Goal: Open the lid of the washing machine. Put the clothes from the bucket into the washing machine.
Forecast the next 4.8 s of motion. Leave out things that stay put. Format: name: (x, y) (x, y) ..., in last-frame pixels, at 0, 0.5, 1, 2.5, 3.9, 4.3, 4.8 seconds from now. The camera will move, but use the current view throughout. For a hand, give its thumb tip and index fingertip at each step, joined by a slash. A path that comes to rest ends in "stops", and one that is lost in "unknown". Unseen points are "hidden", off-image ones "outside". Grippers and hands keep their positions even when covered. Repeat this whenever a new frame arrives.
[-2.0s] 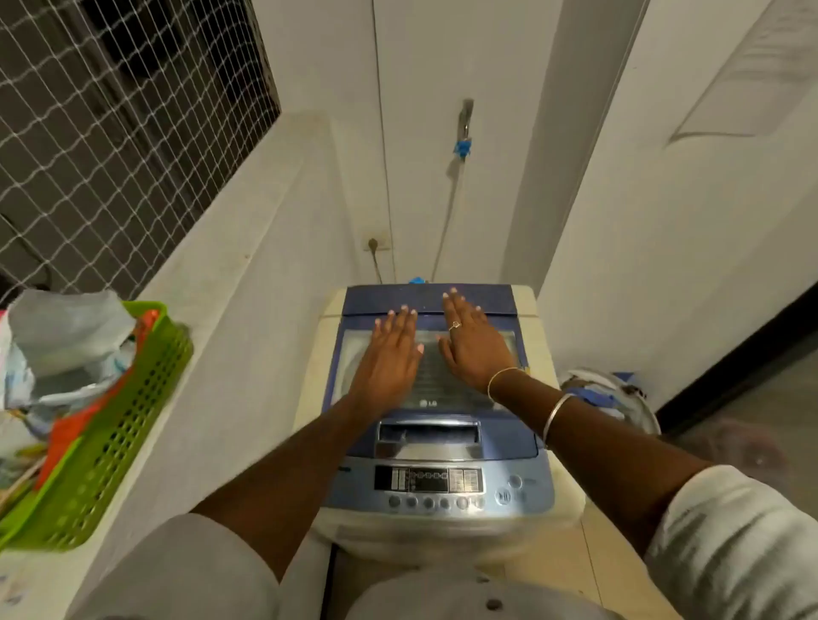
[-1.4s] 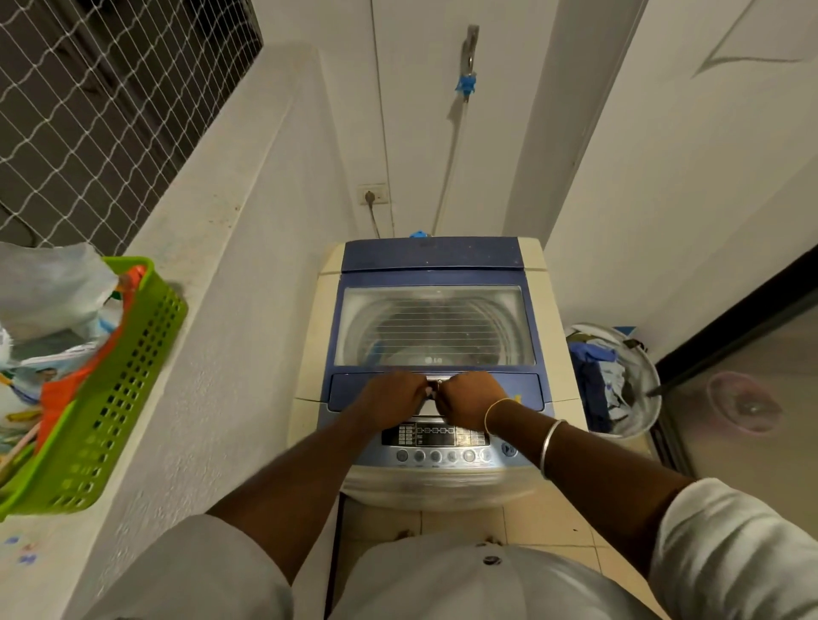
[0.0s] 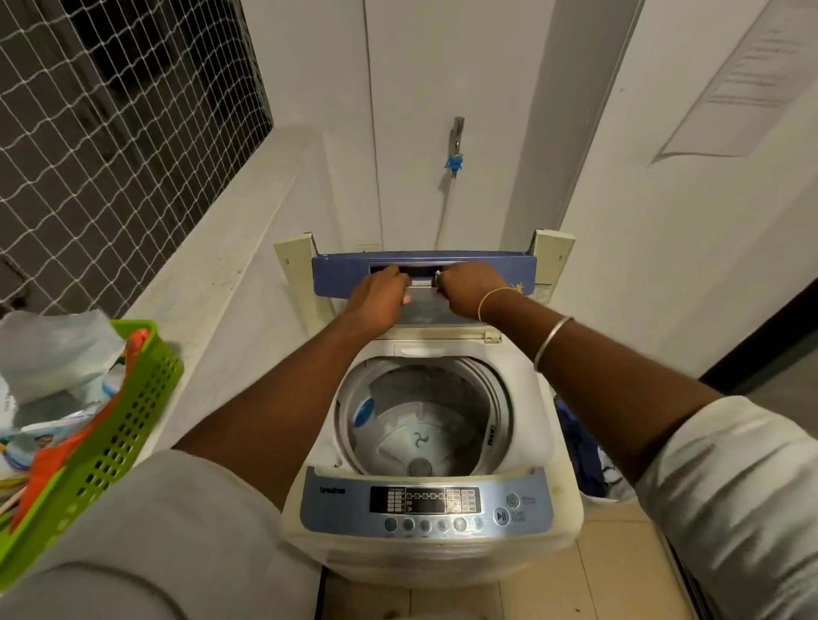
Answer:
left hand: (405, 294)/(404, 294) (394, 310)/(406, 268) (393, 311)/(409, 267) (385, 326)/(392, 278) (399, 448)/(391, 417) (404, 440)/(398, 417) (427, 437)/(420, 416)
right hand: (451, 291)/(448, 289) (452, 288)/(447, 274) (455, 302)/(437, 272) (441, 326)/(444, 281) (436, 441)/(448, 402) (433, 441)/(445, 407) (456, 437)/(462, 411)

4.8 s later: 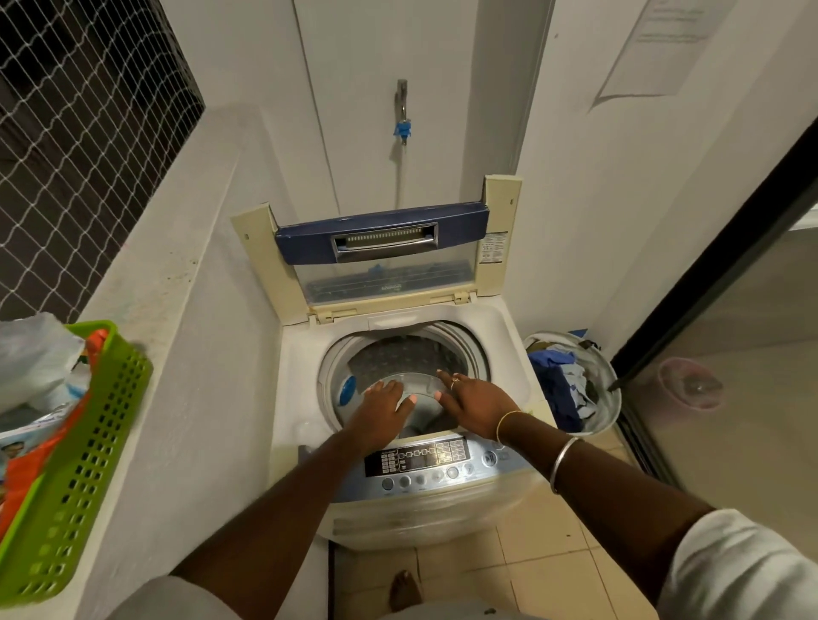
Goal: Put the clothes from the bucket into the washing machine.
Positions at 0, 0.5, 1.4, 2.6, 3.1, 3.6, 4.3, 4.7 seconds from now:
navy and light blue clothes: (560, 384) (560, 384) (560, 384) (554, 389) (557, 347) (513, 280) (351, 333) (417, 415)
left hand: (410, 398)/(401, 381) (529, 386)/(508, 362) (590, 338)/(575, 323) (563, 380)/(525, 369) (572, 340)/(553, 338) (541, 260)/(527, 264) (382, 324)/(380, 314) (411, 394)/(394, 388)
right hand: (437, 393)/(440, 368) (546, 389)/(542, 360) (605, 339)/(604, 317) (540, 360)/(535, 360) (553, 313)/(552, 310) (527, 229)/(533, 220) (382, 266)/(379, 267) (429, 361)/(428, 360)

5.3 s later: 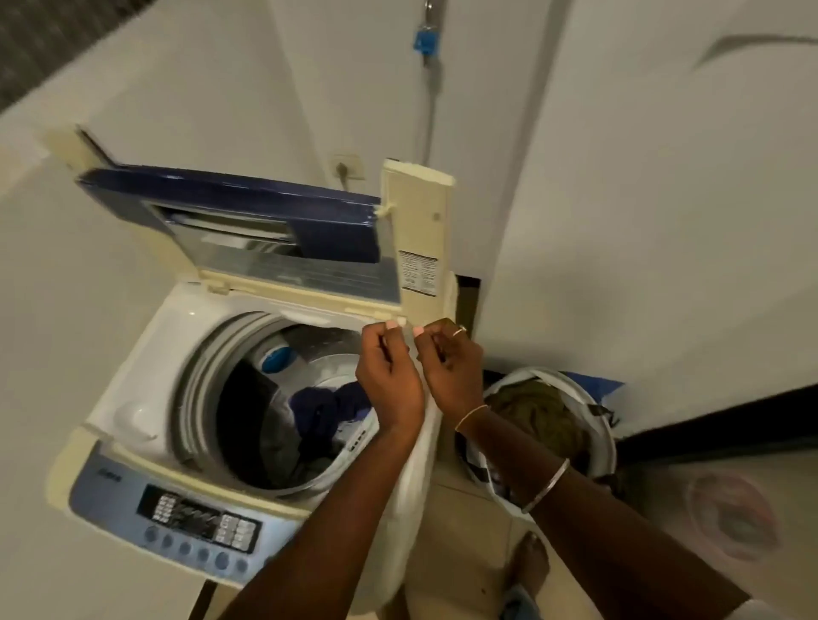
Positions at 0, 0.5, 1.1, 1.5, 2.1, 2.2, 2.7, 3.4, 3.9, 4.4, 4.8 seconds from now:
olive green garment: (537, 415) (537, 415) (526, 426) (542, 409) (400, 346) (357, 352) (295, 416) (345, 395) stops
black-and-white patterned and dark green clothes: (530, 462) (530, 462) (530, 462) (530, 462) (530, 462) (530, 462) (530, 462) (530, 462) (530, 462) (517, 447) (530, 433)
left hand: (400, 328)/(411, 337) (535, 405)/(530, 400) (518, 428)/(510, 408) (537, 393)/(535, 400) (370, 338)/(375, 348) (302, 346)/(305, 356) (267, 409)/(261, 397) (505, 355)/(508, 362) (538, 409)/(535, 407) (516, 452)/(508, 416) (543, 432)/(535, 407)
right hand: (431, 330)/(430, 344) (567, 376)/(569, 384) (541, 420)/(539, 416) (560, 390)/(554, 396) (419, 327)/(401, 328) (358, 328)/(342, 328) (294, 399)/(311, 390) (515, 355)/(513, 364) (553, 408)/(553, 408) (522, 447)/(528, 420) (543, 423)/(546, 422)

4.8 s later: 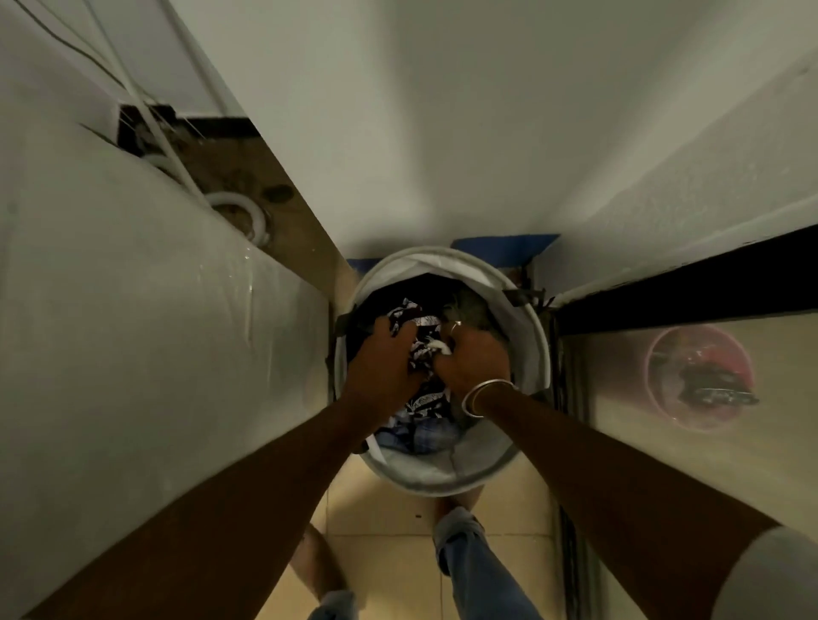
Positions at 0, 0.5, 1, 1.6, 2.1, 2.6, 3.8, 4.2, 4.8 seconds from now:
black-and-white patterned and dark green clothes: (424, 355) (298, 405) outside outside outside stops
blue plaid shirt: (419, 435) (419, 435) (419, 435) (419, 435) (419, 435) (419, 435) (404, 366) (386, 363) hidden
left hand: (433, 363)/(419, 322) (183, 392)/(185, 296) unknown
right hand: (434, 345)/(441, 340) (280, 391)/(265, 402) unknown

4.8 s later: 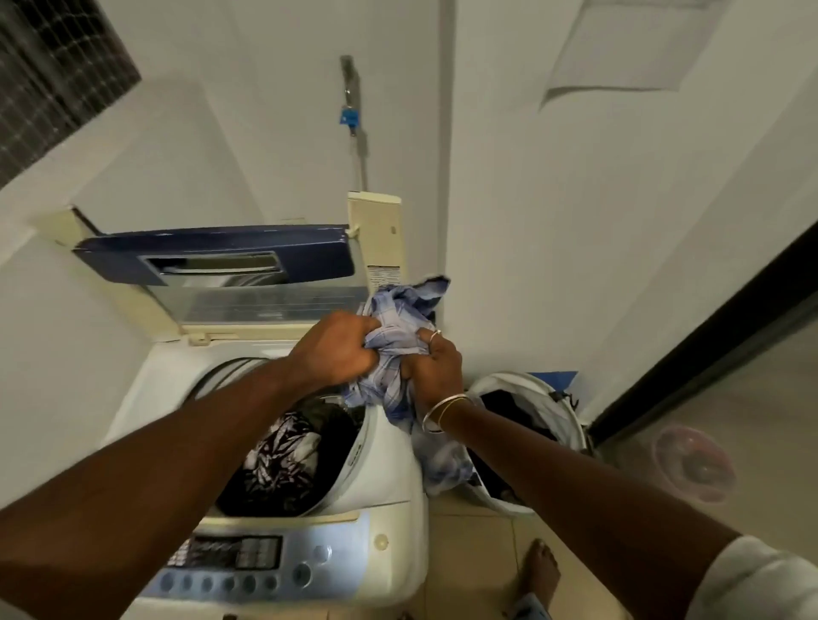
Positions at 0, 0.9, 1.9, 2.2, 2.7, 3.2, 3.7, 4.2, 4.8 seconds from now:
blue plaid shirt: (403, 352) (247, 407) (318, 430) (259, 421) (296, 430) (304, 411) stops
left hand: (365, 358)/(365, 355) (222, 408)/(214, 406) (290, 446)/(290, 424) (221, 383)/(223, 381) (260, 405)/(256, 401) (417, 341)/(417, 352) (511, 360)/(513, 369) (504, 449)/(491, 405) (490, 423)/(492, 426)
right hand: (398, 360)/(391, 346) (250, 388)/(256, 376) (256, 389)/(267, 390) (222, 352)/(220, 357) (284, 399)/(297, 383) (432, 325)/(440, 338) (516, 361)/(519, 374) (501, 436)/(512, 404) (519, 427)/(519, 433)

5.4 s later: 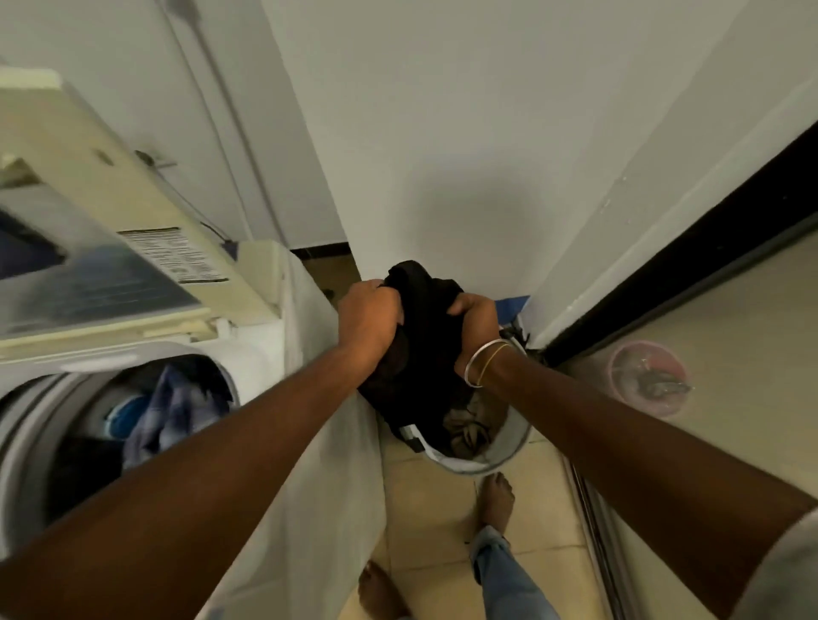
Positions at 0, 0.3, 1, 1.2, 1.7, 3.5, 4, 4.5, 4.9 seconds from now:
large black garment: (419, 345) (198, 396) outside (116, 465) (119, 452) hidden hidden hidden hidden
small black garment: hidden hidden hidden hidden hidden (451, 314) (422, 363) (432, 383) (447, 365)
left hand: (390, 316)/(393, 315) (136, 366)/(93, 389) outside (64, 503)/(51, 469) (112, 505)/(114, 475) (438, 325)/(443, 326) (454, 379)/(411, 365) (422, 389)/(418, 386) (426, 344)/(433, 352)
right hand: (436, 313)/(430, 305) (269, 323)/(237, 302) outside (117, 463)/(144, 423) (157, 449)/(168, 443) (444, 330)/(451, 337) (433, 378)/(427, 341) (444, 374)/(446, 374) (446, 341)/(447, 345)

